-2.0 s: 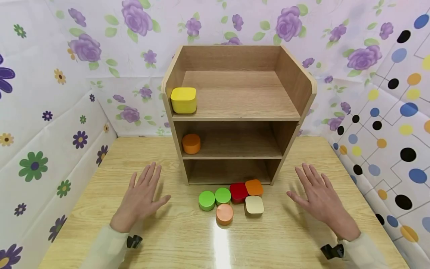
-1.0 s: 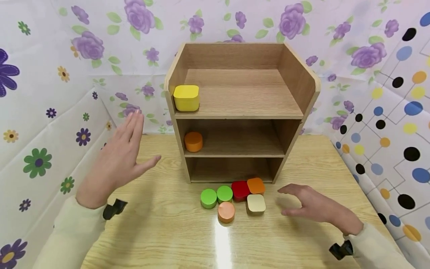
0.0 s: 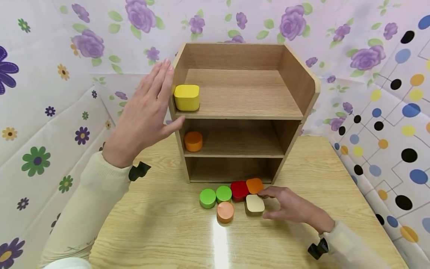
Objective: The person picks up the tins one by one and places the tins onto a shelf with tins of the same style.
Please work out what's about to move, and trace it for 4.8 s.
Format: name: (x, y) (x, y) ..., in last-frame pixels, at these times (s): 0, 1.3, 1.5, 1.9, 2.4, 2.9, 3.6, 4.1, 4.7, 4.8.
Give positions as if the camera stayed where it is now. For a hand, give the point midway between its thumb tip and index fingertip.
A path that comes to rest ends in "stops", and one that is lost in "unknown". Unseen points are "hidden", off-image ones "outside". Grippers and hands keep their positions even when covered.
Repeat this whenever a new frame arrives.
gold square tin: (255, 204) (253, 207) (253, 208) (254, 206) (255, 195) (249, 172) (235, 137) (225, 108) (218, 97) (217, 97)
right hand: (257, 202) (252, 205) (252, 206) (253, 205) (254, 193) (249, 171) (237, 137) (228, 107) (221, 97) (219, 98)

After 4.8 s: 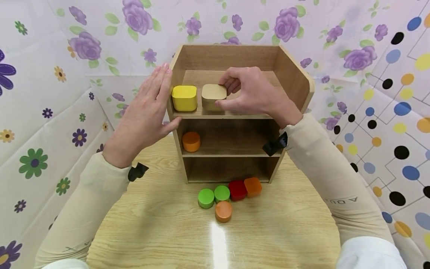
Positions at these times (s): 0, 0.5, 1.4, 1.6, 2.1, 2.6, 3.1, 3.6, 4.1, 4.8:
right hand: (216, 98) (214, 98) (232, 99) (238, 106) (248, 138) (252, 169) (250, 181) (249, 183) (248, 186) (251, 188)

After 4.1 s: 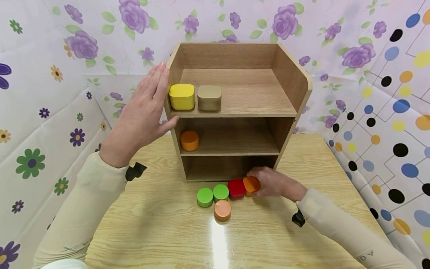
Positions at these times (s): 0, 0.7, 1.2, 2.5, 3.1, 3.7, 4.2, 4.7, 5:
orange square tin: (252, 185) (253, 189) (253, 191) (252, 172) (250, 155) (249, 121) (244, 100) (241, 97) (241, 98)
right hand: (247, 185) (249, 187) (250, 188) (248, 172) (246, 155) (245, 120) (241, 99) (238, 95) (237, 96)

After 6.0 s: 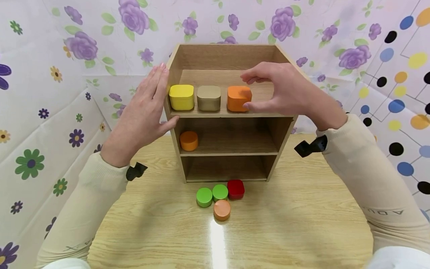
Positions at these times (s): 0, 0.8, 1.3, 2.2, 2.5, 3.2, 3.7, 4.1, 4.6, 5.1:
red square tin: (236, 189) (236, 189) (236, 189) (236, 189) (236, 189) (236, 189) (240, 192) (244, 195) (255, 188) (264, 158)
right hand: (241, 95) (239, 140) (235, 162) (235, 183) (234, 184) (232, 189) (236, 191) (241, 193) (250, 187) (259, 159)

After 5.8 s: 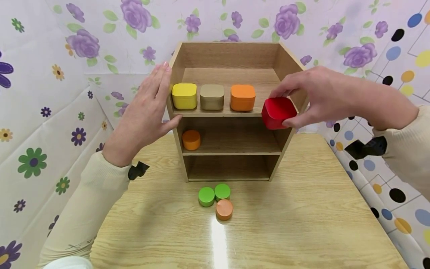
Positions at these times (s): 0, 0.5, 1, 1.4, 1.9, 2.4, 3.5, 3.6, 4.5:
red square tin: (279, 113) (280, 95) (277, 97) stops
right hand: (274, 114) (275, 95) (272, 96) (271, 96) (271, 96) (271, 92) (251, 159) (247, 167) (229, 207)

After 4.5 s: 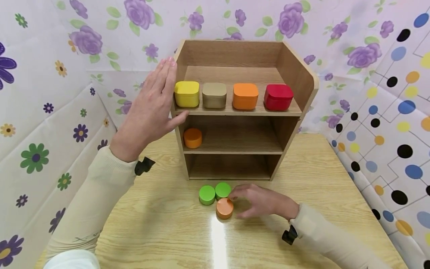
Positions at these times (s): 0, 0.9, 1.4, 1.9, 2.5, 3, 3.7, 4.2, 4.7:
orange round tin: (224, 208) (224, 209) (224, 212) (223, 197) (219, 168) (214, 147) (212, 139) stops
right hand: (229, 206) (221, 208) (222, 210) (221, 196) (217, 168) (212, 147) (210, 139) (211, 138) (220, 147)

